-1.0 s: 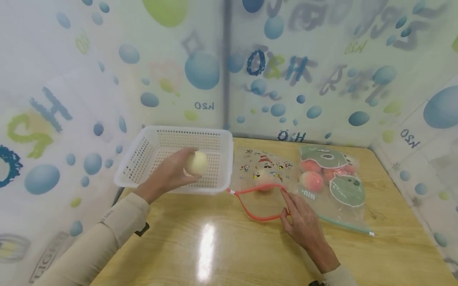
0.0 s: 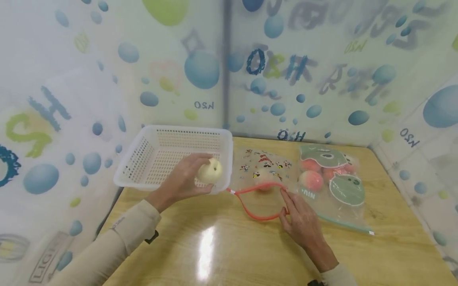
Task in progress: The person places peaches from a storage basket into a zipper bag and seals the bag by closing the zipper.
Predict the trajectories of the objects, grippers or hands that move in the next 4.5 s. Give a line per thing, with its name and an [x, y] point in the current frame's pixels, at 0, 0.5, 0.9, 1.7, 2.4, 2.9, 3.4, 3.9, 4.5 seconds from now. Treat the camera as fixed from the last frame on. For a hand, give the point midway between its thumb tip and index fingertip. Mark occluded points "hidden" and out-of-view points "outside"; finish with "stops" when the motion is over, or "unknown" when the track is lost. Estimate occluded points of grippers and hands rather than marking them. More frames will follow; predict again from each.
pale yellow-pink peach: [210, 170] [216, 173] [218, 171] [225, 176] [235, 190] [244, 207] [251, 214] [261, 198] [267, 194]
left hand: [207, 175] [213, 177] [214, 181] [220, 187] [227, 197] [237, 213] [247, 220] [243, 213] [257, 222]

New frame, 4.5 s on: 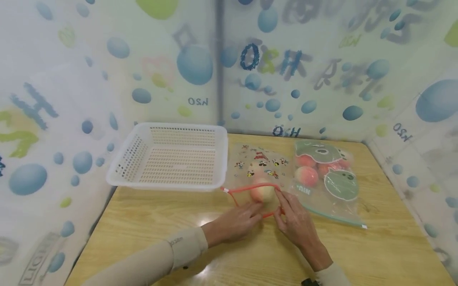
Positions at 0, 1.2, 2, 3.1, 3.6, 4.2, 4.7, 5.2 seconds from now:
pale yellow-pink peach: [262, 191] [263, 181] stops
left hand: [252, 219] [226, 189] [215, 180] [226, 187] [227, 190] [227, 191] [226, 192] [223, 193]
right hand: [273, 198] [281, 196] [294, 195] [234, 191] [230, 190] [232, 193] [237, 195] [241, 197]

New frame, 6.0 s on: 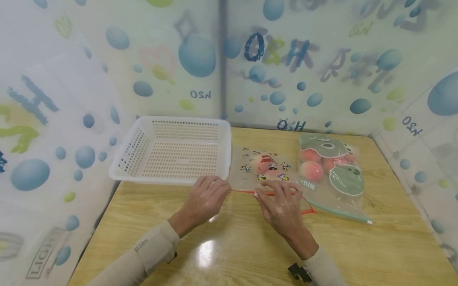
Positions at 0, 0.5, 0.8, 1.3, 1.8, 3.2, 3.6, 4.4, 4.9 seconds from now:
left hand: [225, 189] [225, 189] [223, 189] [218, 188] [216, 188] [212, 190] [210, 190] [207, 191] [205, 191]
right hand: [252, 192] [256, 193] [259, 196] [264, 196] [271, 197] [284, 202] [288, 205] [297, 210] [307, 212]

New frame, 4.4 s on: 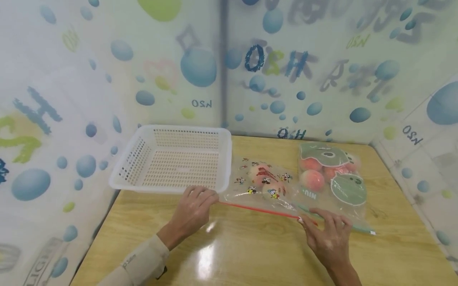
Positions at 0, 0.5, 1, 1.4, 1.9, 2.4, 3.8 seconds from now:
pale yellow-pink peach: [273, 190] [273, 190] [273, 193] [267, 199] [266, 199] [263, 194] hidden
clear cartoon-print bag with red zipper: [264, 187] [264, 187] [263, 193] [260, 200] [260, 200] [259, 196] hidden
left hand: [207, 199] [206, 200] [211, 212] [214, 233] [241, 240] [244, 235] unknown
right hand: [299, 219] [308, 222] [304, 233] [295, 245] [263, 228] [256, 222] unknown

